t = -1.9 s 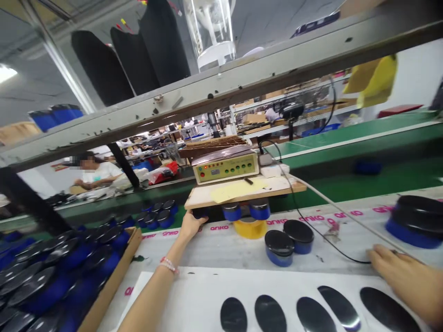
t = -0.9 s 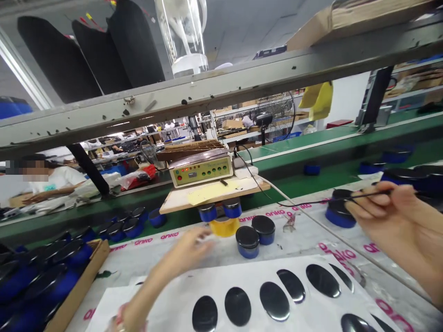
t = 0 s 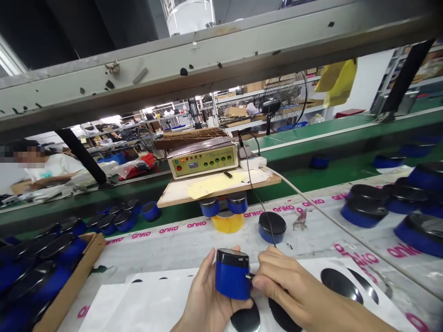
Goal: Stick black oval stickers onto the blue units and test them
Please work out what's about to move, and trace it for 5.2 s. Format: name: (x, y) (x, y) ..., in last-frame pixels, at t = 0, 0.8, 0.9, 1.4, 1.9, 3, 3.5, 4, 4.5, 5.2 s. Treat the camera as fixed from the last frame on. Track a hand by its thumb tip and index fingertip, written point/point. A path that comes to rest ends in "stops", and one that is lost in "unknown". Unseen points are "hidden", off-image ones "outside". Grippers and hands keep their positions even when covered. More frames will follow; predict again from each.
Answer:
black test cable: (264, 210) (262, 210) (262, 209) (264, 205) (262, 204) (268, 210) (271, 209) (265, 206) (264, 207) (272, 206)
blue unit with black top: (233, 273) (232, 282) (231, 283) (237, 282) (233, 275) (194, 245) stops
blue unit with black top: (272, 227) (272, 227) (272, 227) (272, 227) (272, 227) (242, 282) (233, 277) (236, 281) (238, 273) (244, 274)
left hand: (219, 247)/(240, 248) (228, 271)/(231, 252) (237, 278)/(230, 253) (254, 293)/(244, 268) (238, 285)/(249, 289) (243, 290)/(237, 245) (230, 266)/(228, 246) (256, 301)/(223, 249) (232, 281)/(250, 284) (243, 274)/(243, 252)
right hand: (255, 276)/(268, 299) (255, 284)/(273, 304) (256, 287)/(273, 306) (258, 282)/(254, 293) (256, 283)/(257, 298) (266, 269)/(278, 283) (263, 276)/(268, 293) (263, 278)/(256, 291) (258, 278)/(265, 294) (269, 287)/(277, 296)

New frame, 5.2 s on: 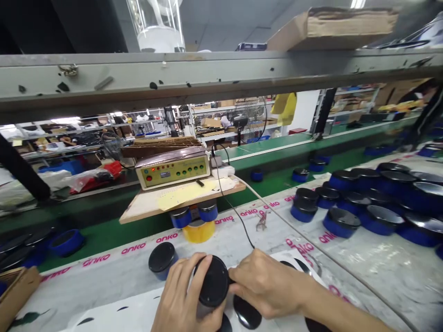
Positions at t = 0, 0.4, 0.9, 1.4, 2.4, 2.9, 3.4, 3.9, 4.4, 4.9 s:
black test cable: (235, 211) (261, 204) (214, 201) (232, 214) (226, 212) (229, 212) (258, 199) (243, 188) (240, 195) (228, 203)
blue unit with black top: (210, 280) (191, 259) (184, 255) stops
blue unit with black top: (304, 208) (303, 209) (227, 236) (202, 283) (201, 274) (204, 281) (212, 245) (211, 254) hidden hidden
blue unit with black top: (307, 196) (307, 196) (307, 196) (307, 196) (307, 196) (307, 196) (307, 196) (278, 186) (201, 242) (207, 249)
left hand: (209, 281)/(208, 258) (196, 264)/(188, 239) (198, 296)/(190, 257) (182, 263)/(197, 253) (193, 290)/(209, 283) (195, 295)/(195, 261) (212, 258)/(217, 236) (218, 249)/(221, 233) (198, 230)/(209, 228) (208, 240)/(212, 229)
right hand: (231, 288)/(239, 295) (295, 187)/(294, 194) (232, 244)/(233, 215) (221, 284)/(225, 301) (218, 275)/(216, 291) (217, 285)/(222, 298) (286, 178)/(292, 179) (276, 192)/(279, 181) (231, 234)/(234, 252) (224, 259)/(235, 275)

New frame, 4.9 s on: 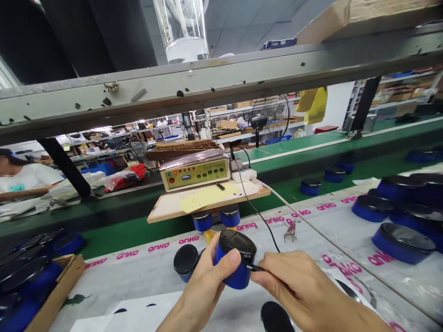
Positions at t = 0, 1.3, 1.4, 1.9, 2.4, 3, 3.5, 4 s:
black test cable: (257, 211) (254, 210) (255, 209) (303, 212) (301, 212) (250, 210) (259, 211) (263, 209)
blue unit with black top: (235, 258) (235, 252) (239, 257) (267, 238) (260, 247) (258, 242) stops
blue unit with black top: (372, 207) (372, 207) (372, 207) (372, 207) (364, 214) (233, 248) (240, 259) (242, 254)
left hand: (238, 250)/(239, 237) (233, 267)/(249, 278) (239, 273)/(252, 269) (268, 251)/(265, 214) (267, 249)/(263, 225) (221, 223)/(248, 238) (238, 239)/(244, 234) (256, 254)/(241, 229)
right hand: (257, 273)/(269, 292) (260, 267)/(261, 276) (262, 267)/(266, 281) (359, 206)/(368, 214) (356, 212)/(366, 202) (276, 245)/(276, 265) (263, 265)/(278, 287) (266, 265)/(292, 287)

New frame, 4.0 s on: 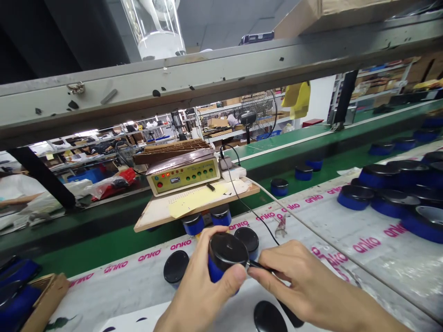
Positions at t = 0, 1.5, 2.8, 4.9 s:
black test cable: (249, 209) (253, 183) (229, 203) (250, 173)
blue unit with black top: (228, 259) (279, 253) hidden (244, 246)
blue unit with black top: hidden (302, 174) (203, 242) (275, 254)
left hand: (241, 259)/(228, 232) (288, 281)/(289, 239) (185, 222)/(197, 214) (155, 242)/(152, 234)
right hand: (253, 268)/(278, 288) (280, 148)/(283, 149) (217, 249)/(235, 265) (266, 166)/(270, 163)

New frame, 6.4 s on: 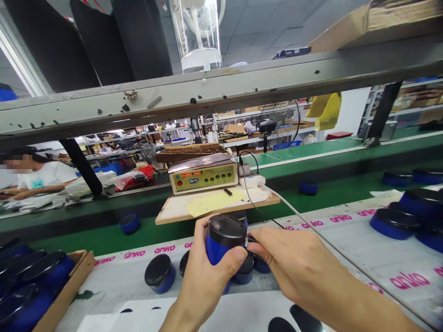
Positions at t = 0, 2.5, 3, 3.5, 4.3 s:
black test cable: (258, 209) hidden (292, 208) (285, 207) (253, 206)
blue unit with black top: (225, 242) (273, 286) (269, 289) (279, 307) (271, 297)
blue unit with black top: hidden (407, 222) (399, 223) (357, 232) (236, 260)
left hand: (243, 241)/(222, 219) (275, 309)/(279, 261) (260, 299)/(279, 287) (280, 296)/(288, 279) (231, 249)/(234, 228)

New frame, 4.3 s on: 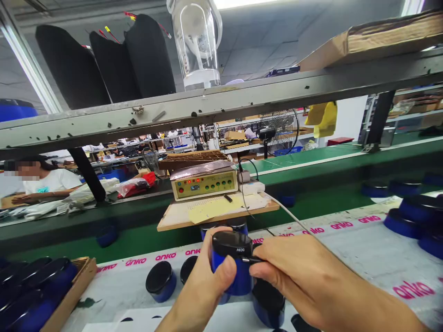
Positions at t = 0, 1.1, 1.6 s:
blue unit with black top: (232, 261) (223, 244) (222, 245)
left hand: (229, 252)/(232, 233) (219, 258)/(246, 262) (212, 246)/(212, 211)
right hand: (254, 267)/(268, 286) (246, 250)/(246, 261) (254, 259)/(262, 270)

